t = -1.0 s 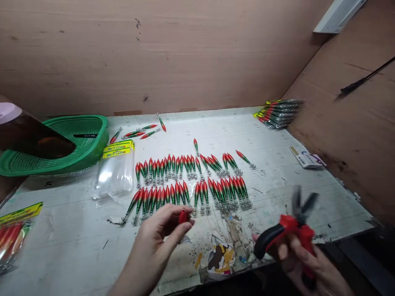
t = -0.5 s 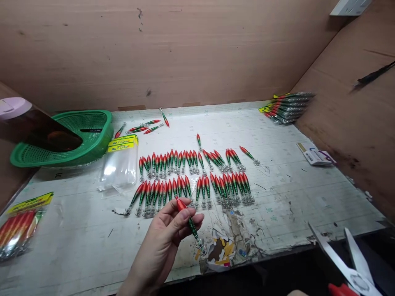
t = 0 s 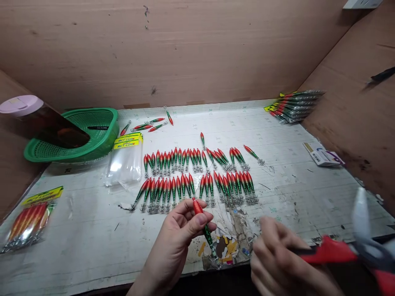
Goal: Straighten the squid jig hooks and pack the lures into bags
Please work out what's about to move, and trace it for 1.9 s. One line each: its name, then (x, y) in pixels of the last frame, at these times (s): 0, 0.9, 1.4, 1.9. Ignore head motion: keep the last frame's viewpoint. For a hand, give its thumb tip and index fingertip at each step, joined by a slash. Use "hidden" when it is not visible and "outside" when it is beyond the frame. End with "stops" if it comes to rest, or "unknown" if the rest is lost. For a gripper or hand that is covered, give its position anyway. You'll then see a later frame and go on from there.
red and black pliers: (330, 253) (279, 225) (249, 225) (221, 225)
red and green squid jig: (203, 220) (200, 217) (186, 206) (179, 205)
left hand: (208, 213)/(204, 206) (204, 210)/(199, 208) (192, 209)/(186, 202) (178, 207)/(189, 199)
right hand: (267, 244)/(265, 261) (250, 225)/(252, 227) unknown

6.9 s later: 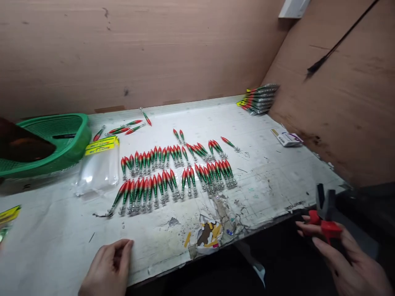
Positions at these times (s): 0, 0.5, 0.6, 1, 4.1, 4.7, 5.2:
red and black pliers: hidden (356, 240) (364, 248) (368, 247) hidden hidden hidden
red and green squid jig: (133, 130) (133, 130) (133, 130) (133, 130) (124, 123) (75, 153) hidden
left hand: (129, 244)/(128, 248) (252, 231)/(254, 233) (275, 235)/(273, 225) (303, 258)/(274, 212) (131, 125)/(127, 123) (72, 156)/(93, 165) unknown

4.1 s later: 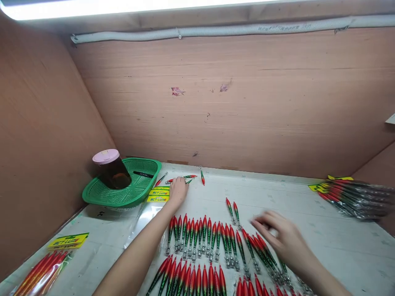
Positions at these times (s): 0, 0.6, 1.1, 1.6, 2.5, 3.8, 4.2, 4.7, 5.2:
red and green squid jig: (187, 182) (157, 238) hidden hidden outside (225, 207) stops
red and green squid jig: (202, 178) (202, 178) (201, 175) (205, 215) outside (241, 215) (242, 216) (243, 216) (245, 217)
red and green squid jig: (178, 182) (178, 182) (178, 182) (178, 182) (178, 182) (178, 182) (178, 182) (179, 177) (212, 217)
red and green squid jig: (190, 177) (190, 177) (190, 177) (190, 177) (190, 177) (190, 177) (188, 177) (209, 176) (262, 232)
left hand: (190, 183)/(187, 179) (157, 243)/(161, 245) unknown
right hand: (250, 221)/(252, 229) (202, 187)/(204, 184) (196, 176)/(198, 173) (196, 218)/(197, 212) outside/(241, 257) (234, 201)/(234, 198) (191, 179)/(192, 175) (205, 176)/(206, 174) (269, 235)/(261, 231)

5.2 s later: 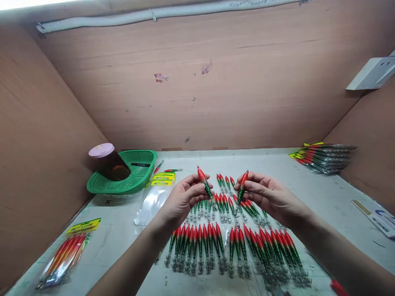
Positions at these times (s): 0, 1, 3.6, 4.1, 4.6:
red and black pliers: (338, 288) hidden outside outside outside
red and green squid jig: (204, 182) (212, 183) (216, 181) stops
red and green squid jig: (243, 186) (251, 200) (253, 274) (255, 271) (250, 269)
left hand: (208, 185)/(208, 178) (213, 184)/(213, 180) (256, 275)/(255, 261) (254, 282)/(255, 254) (249, 281)/(251, 250)
right hand: (245, 182)/(241, 184) (259, 196)/(247, 192) outside outside outside

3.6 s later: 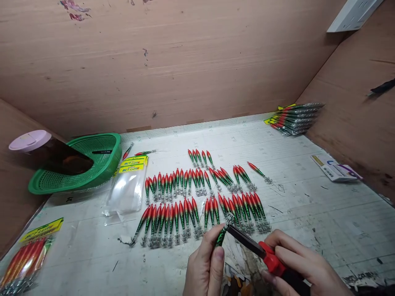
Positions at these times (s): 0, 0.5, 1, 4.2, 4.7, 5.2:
red and black pliers: (270, 259) (273, 257) (265, 255) hidden (303, 228) (303, 228)
red and green squid jig: (220, 238) (222, 236) (217, 236) (184, 159) stops
red and green squid jig: (127, 152) (127, 152) (127, 152) (158, 152) (186, 215) (186, 221)
red and green squid jig: (143, 154) (143, 154) (143, 154) (171, 161) (205, 222) (218, 221)
left hand: (219, 243)/(223, 227) (219, 248)/(223, 221) (214, 248)/(218, 219) (172, 152)/(169, 158) (207, 225)/(196, 223) (189, 223)/(201, 225)

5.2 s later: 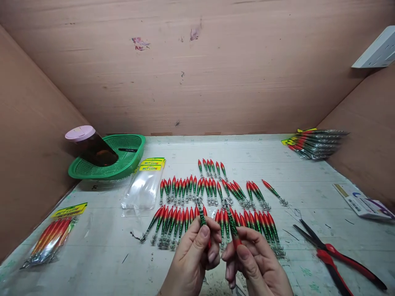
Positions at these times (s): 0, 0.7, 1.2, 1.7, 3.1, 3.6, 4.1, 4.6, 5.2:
red and black pliers: (326, 252) (326, 252) (326, 252) (331, 252) (269, 276) (271, 280) (277, 283) (271, 288) (323, 238)
red and green squid jig: (204, 224) (195, 225) hidden hidden (220, 259) (219, 261) (224, 261) (219, 266) (190, 165)
red and green squid jig: (233, 230) (241, 158) (227, 169) stops
left hand: (209, 224)/(218, 230) (199, 231)/(202, 231) unknown
right hand: (242, 242)/(234, 232) (240, 144)/(239, 146) (267, 182)/(275, 189) (329, 261)/(332, 265) outside outside outside outside (312, 241)/(322, 248)

